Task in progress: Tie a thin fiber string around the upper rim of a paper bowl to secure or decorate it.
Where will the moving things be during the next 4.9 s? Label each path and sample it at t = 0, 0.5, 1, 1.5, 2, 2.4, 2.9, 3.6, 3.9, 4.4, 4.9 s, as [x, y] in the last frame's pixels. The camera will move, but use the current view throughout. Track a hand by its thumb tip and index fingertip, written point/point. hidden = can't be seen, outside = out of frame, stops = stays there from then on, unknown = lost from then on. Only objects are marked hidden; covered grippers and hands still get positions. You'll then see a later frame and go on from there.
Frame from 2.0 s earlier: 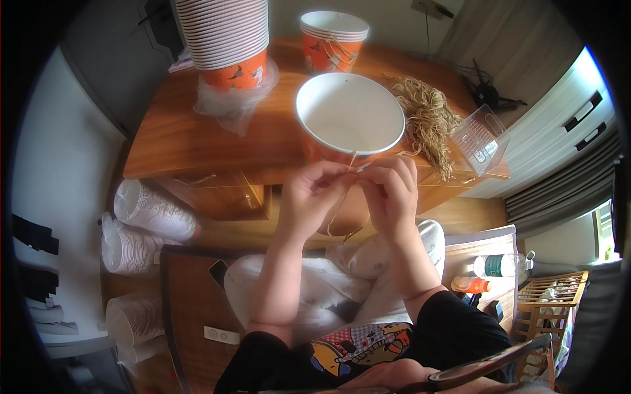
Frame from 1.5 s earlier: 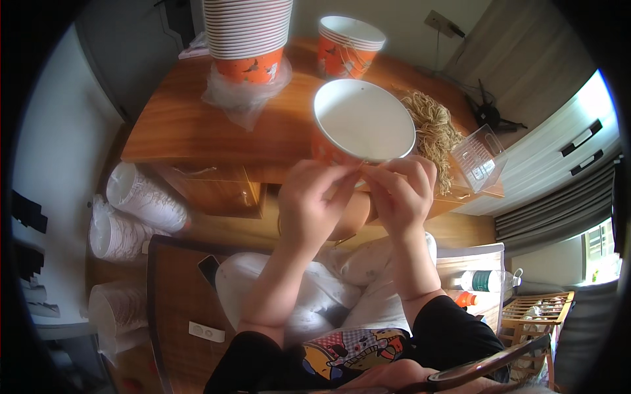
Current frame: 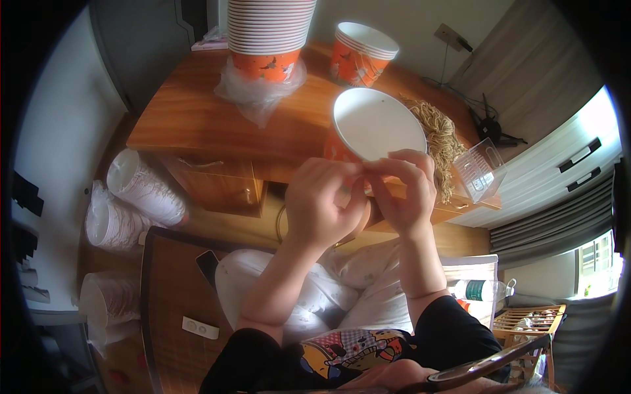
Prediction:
thin fiber string: [364, 167] [365, 170] [365, 172] [364, 171] [371, 175] [375, 186] [374, 188] [373, 181] [375, 180] [377, 178] [369, 193]
left hand: [355, 180]/[358, 172] [356, 179]/[356, 172] [357, 178]/[354, 175] [358, 181]/[357, 178] [362, 184]/[362, 181] [365, 185]/[366, 182] [369, 182]/[372, 177] [372, 183]/[373, 181] [373, 181]/[374, 179] [374, 181]/[373, 183] [372, 186]/[373, 188]
right hand: [372, 174]/[381, 160] [373, 178]/[389, 166] [373, 177]/[395, 168] [375, 176]/[389, 174] [378, 180]/[396, 182] [389, 184]/[407, 188] [387, 185]/[393, 184] [382, 182]/[390, 179] [382, 183]/[390, 180] [391, 180]/[400, 182] [378, 173]/[392, 178]

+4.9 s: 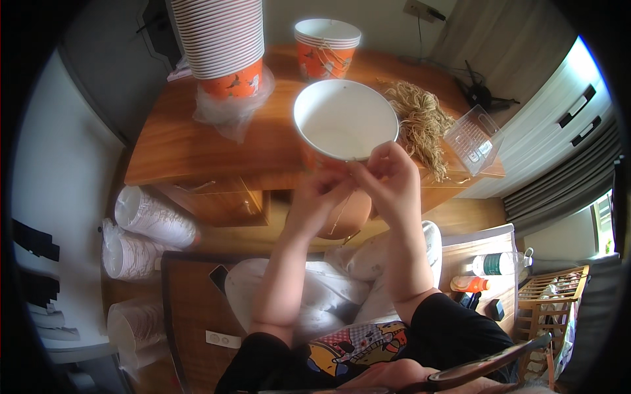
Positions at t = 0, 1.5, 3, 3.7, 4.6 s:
right hand: [352, 166]/[369, 169] [364, 190]/[382, 190] [359, 187]/[385, 183] [357, 185]/[361, 183] [355, 192]/[361, 184]

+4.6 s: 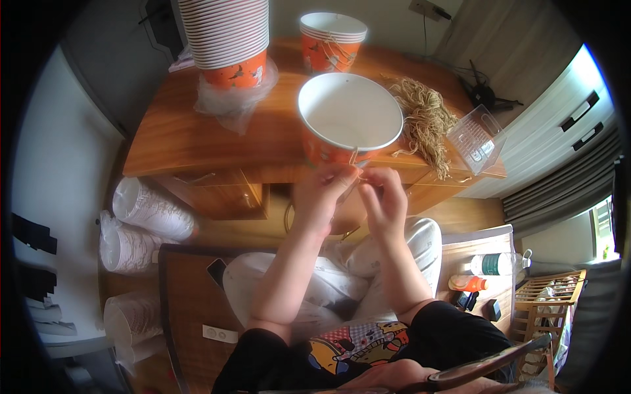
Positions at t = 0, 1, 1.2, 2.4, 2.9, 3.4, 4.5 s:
orange and white paper bowl: [349, 118] [349, 118] [349, 118] [355, 122] [355, 123] [356, 123] [389, 183]
thin fiber string: [353, 177] [363, 181] [363, 182] [352, 200] [353, 200] [349, 201] [391, 189]
left hand: [350, 167]/[354, 172] [358, 186]/[364, 185] [358, 184]/[365, 183] [351, 169]/[361, 171] [349, 171]/[356, 171] [350, 173]/[357, 171] [323, 204]/[331, 206]
right hand: [358, 186]/[364, 179] [362, 198]/[366, 196] [360, 201]/[365, 199] [346, 239]/[348, 234] [351, 235]/[353, 230] [345, 240]/[345, 236] [455, 156]/[447, 161]

